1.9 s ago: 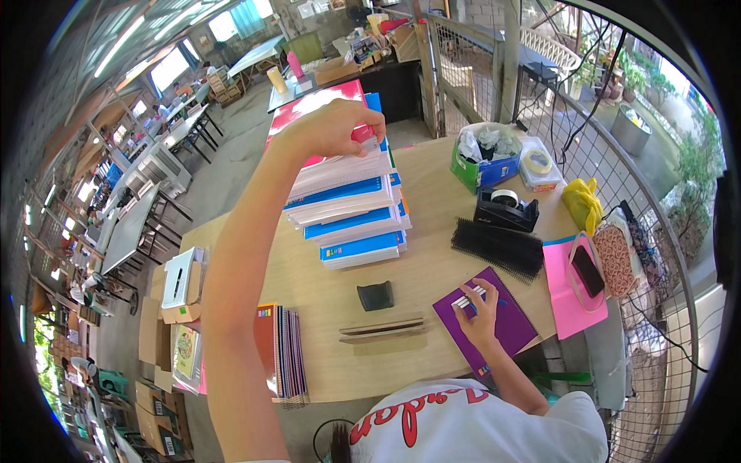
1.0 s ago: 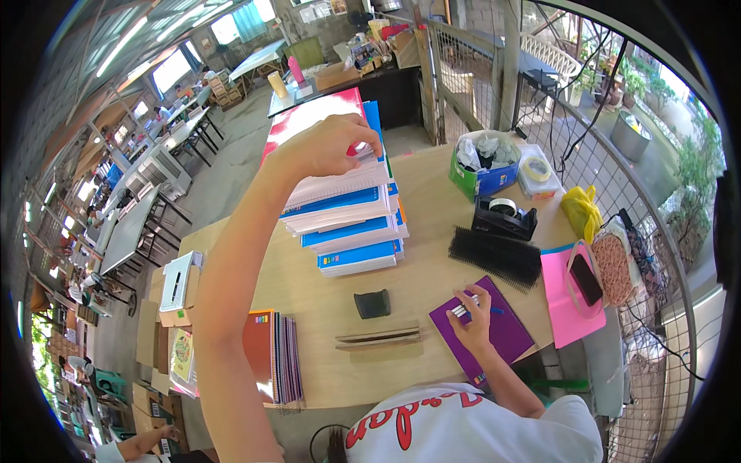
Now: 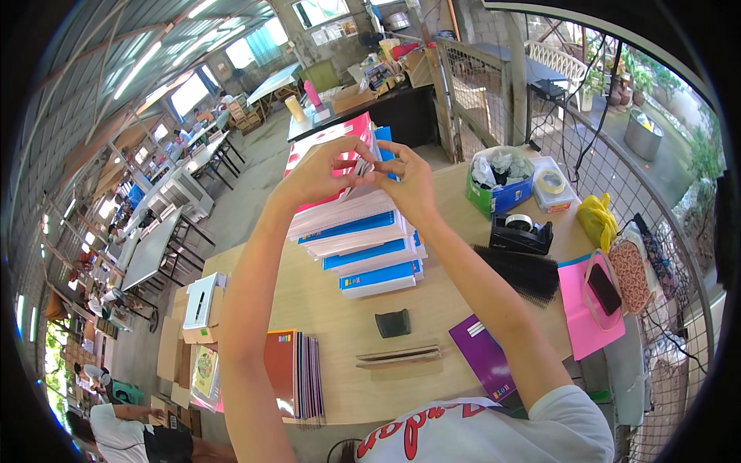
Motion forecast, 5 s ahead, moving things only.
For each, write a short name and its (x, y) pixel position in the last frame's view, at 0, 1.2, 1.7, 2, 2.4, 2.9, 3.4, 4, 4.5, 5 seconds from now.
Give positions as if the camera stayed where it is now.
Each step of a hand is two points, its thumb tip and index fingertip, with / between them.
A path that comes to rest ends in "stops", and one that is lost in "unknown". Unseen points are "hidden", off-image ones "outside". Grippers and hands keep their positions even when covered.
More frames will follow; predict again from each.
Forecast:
pink notebook: (329, 144) (276, 132) (370, 208) (345, 325) (337, 346) (338, 355) (333, 356) (390, 351) (376, 355) (376, 354)
black spiral coil: hidden hidden hidden hidden hidden hidden hidden hidden (512, 280) (482, 321)
left hand: (364, 183)/(369, 164) (248, 156)/(253, 123) (301, 302)/(243, 270) (324, 355)/(318, 338) (328, 362)/(319, 354) (329, 362)/(322, 357) (329, 363)/(320, 357) (369, 374)/(352, 358) (420, 347)/(423, 338) (426, 345)/(426, 341)
right hand: (366, 178)/(381, 145) (363, 168)/(364, 147) (378, 291)/(386, 252) (402, 340)/(399, 322) (381, 347)/(382, 338) (389, 350)/(385, 341) (378, 350)/(371, 340) (427, 361)/(428, 341) (487, 289)/(490, 283) (462, 327)/(450, 322)

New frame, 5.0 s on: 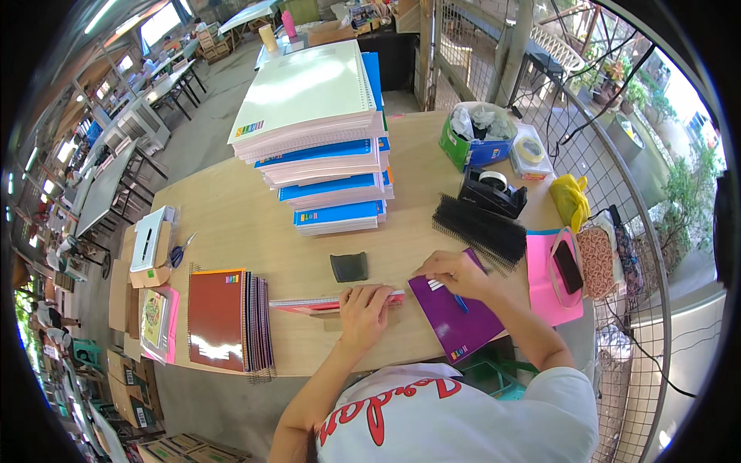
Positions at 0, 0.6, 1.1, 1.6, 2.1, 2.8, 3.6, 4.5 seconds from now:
dark green rubber pad: (348, 267) (348, 267) (348, 267) (339, 269) (405, 258) (398, 285) (380, 276) (343, 292)
black spiral coil: (452, 275) (445, 294) (436, 304) (427, 314) (408, 307) (406, 309) (379, 307) (355, 308)
left hand: (389, 296)/(390, 291) (387, 300)/(390, 296) (390, 306)/(391, 301) (402, 324)/(403, 316) (393, 313)/(383, 302) (384, 312)/(370, 290) (353, 312)/(337, 299) (332, 308)/(304, 298)
right hand: (429, 280)/(417, 273) (415, 296)/(409, 292) (410, 308)/(408, 299) (338, 279)/(359, 254) (421, 265)/(405, 254) (415, 303)/(396, 292) (387, 305)/(376, 291) (353, 287)/(341, 280)

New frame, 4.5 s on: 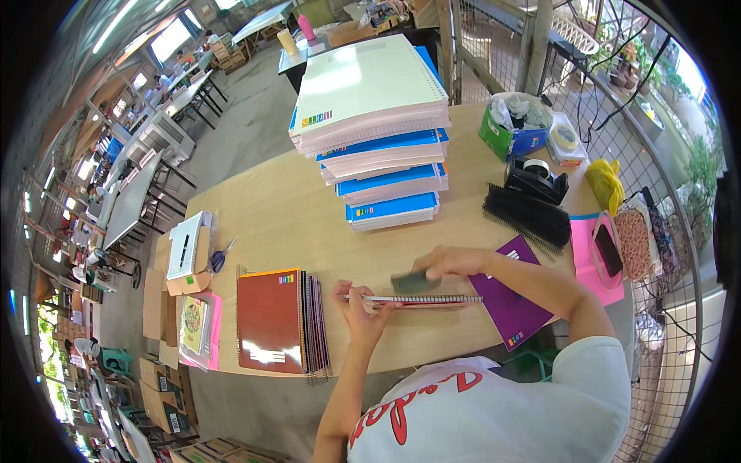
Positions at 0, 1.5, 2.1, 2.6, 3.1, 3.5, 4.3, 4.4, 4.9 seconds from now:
pink notebook: (413, 301) (398, 303) (402, 301) (406, 307) (415, 302) (423, 298) (405, 314) (404, 315) (392, 336)
blue-handled pliers: hidden hidden hidden hidden hidden (510, 274) (325, 277) (333, 275) (367, 305)
dark green rubber pad: (415, 281) (376, 284) (370, 267) (368, 287) (392, 264) (401, 258) stops
black spiral coil: (423, 299) (413, 306) (410, 292) (411, 298) (415, 297) (413, 292) (418, 291) (419, 290) (356, 299)
left hand: (395, 301)/(368, 292) (363, 297)/(342, 281) (358, 297)/(335, 283) (359, 297)/(346, 290) (364, 302)/(355, 294) (360, 294)/(354, 289) (368, 292)/(353, 276) (369, 290)/(352, 274) (368, 296)/(331, 275)
right hand: (421, 277)/(406, 272) (386, 289)/(386, 287) (377, 273)/(380, 269) (377, 280)/(371, 287) (404, 279)/(397, 264) (504, 283)/(518, 263) (360, 284)/(352, 284) (368, 285)/(362, 283) (391, 308)/(381, 283)

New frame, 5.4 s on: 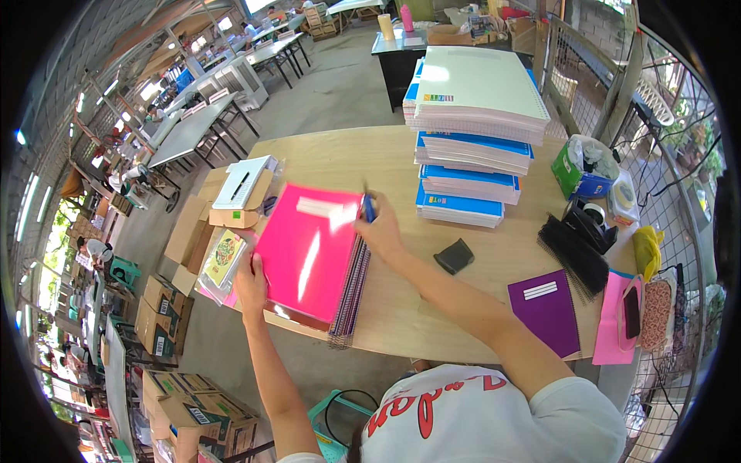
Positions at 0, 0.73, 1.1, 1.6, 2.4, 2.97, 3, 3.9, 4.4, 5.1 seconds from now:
pink notebook: (306, 251) (314, 270) (337, 270) stops
white notebook: (477, 82) (477, 82) (477, 82) (477, 72) (488, 63) (496, 60) (497, 58) (464, 184) (398, 268) (444, 284)
blue-handled pliers: (368, 205) (365, 231) (529, 270) (541, 284) (546, 288) stops
black spiral coil: (348, 264) (342, 282) hidden hidden hidden hidden hidden hidden (348, 282) (348, 282)
left hand: (257, 256)/(254, 249) (275, 284)/(269, 276) (464, 170)/(477, 127) (520, 125)/(542, 116) (522, 116)/(542, 111) (528, 108)/(544, 104) (528, 107)/(544, 102) (382, 165)/(375, 132) (376, 270)/(365, 257) (412, 296)/(404, 270)
right hand: (355, 219)/(364, 199) (357, 251)/(364, 225) (522, 279)/(535, 262) (530, 291)/(549, 273) (531, 126)/(541, 116) (527, 124)/(538, 114) (527, 124)/(539, 113) (537, 204)/(539, 188) (453, 281)/(445, 264) (489, 297)/(489, 282)

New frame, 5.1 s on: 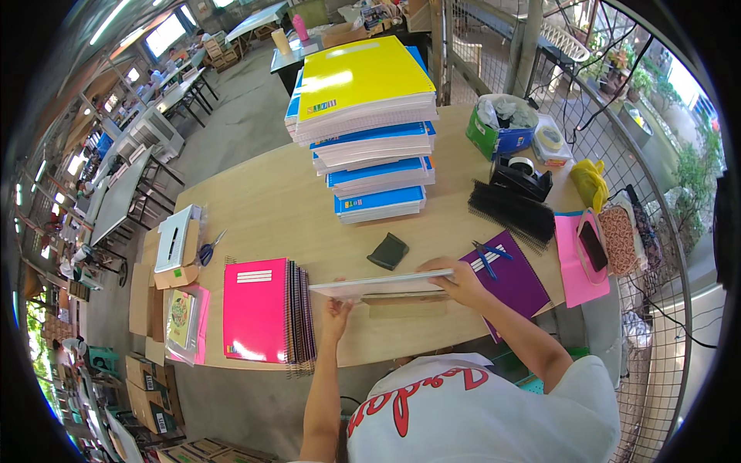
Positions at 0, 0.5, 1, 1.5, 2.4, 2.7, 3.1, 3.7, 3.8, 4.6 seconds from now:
white notebook: (382, 284) (393, 283) (394, 278) (395, 281) (392, 286) (395, 288) (393, 284) stops
dark green rubber pad: (388, 251) (388, 251) (388, 251) (388, 251) (388, 251) (379, 251) (468, 266) (447, 263) (450, 253) (424, 254)
black spiral coil: hidden hidden (505, 214) (491, 262) (468, 279) (474, 287) (464, 282) (452, 283) (447, 280) (425, 282)
left hand: (356, 304)/(340, 281) (424, 302)/(415, 277) (433, 272)/(437, 263) (439, 282)/(441, 275) (442, 292)/(443, 283) (461, 291)/(457, 281) (438, 284)/(433, 280) (435, 288)/(424, 264) (436, 288)/(423, 261) (411, 288)/(388, 277)
right hand: (430, 283)/(424, 269) (433, 291)/(429, 272) (484, 224)/(478, 215) (475, 268)/(466, 262) (454, 282)/(450, 261) (379, 266)/(381, 237) (475, 270)/(458, 270) (452, 266)/(441, 255) (450, 263)/(438, 253) (431, 265)/(417, 255)

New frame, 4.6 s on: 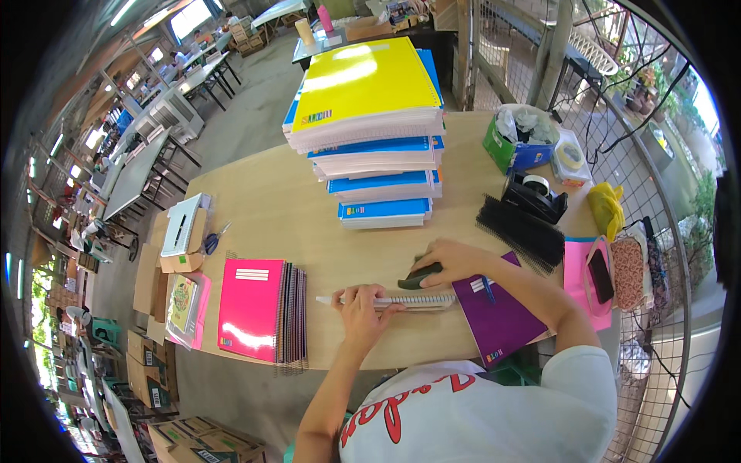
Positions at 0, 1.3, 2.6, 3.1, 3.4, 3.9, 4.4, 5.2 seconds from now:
white notebook: (388, 301) (392, 301) (389, 305) (387, 301) (391, 302) (391, 305) (386, 301) (255, 309)
blue-handled pliers: (487, 288) hidden hidden (478, 254) (314, 289) (355, 252) (393, 217) (495, 283)
dark green rubber pad: (419, 275) (385, 279) (364, 273) stops
black spiral coil: (419, 301) (395, 300) (389, 304) (386, 296) (388, 295) (394, 298) (384, 293) (221, 305)
left hand: (403, 306)/(381, 293) (369, 303)/(336, 289) (337, 305)/(329, 297) (334, 295)/(330, 288) (341, 296)/(332, 285) (340, 293)/(321, 274) (380, 297)/(381, 277) (221, 306)/(219, 300)
right hand: (427, 285)/(416, 271) (388, 278)/(375, 278) (396, 263)/(397, 243) (473, 264)/(482, 246) (348, 282)/(337, 272) (333, 296)/(336, 290) (410, 220)/(407, 187) (494, 287)/(501, 272)

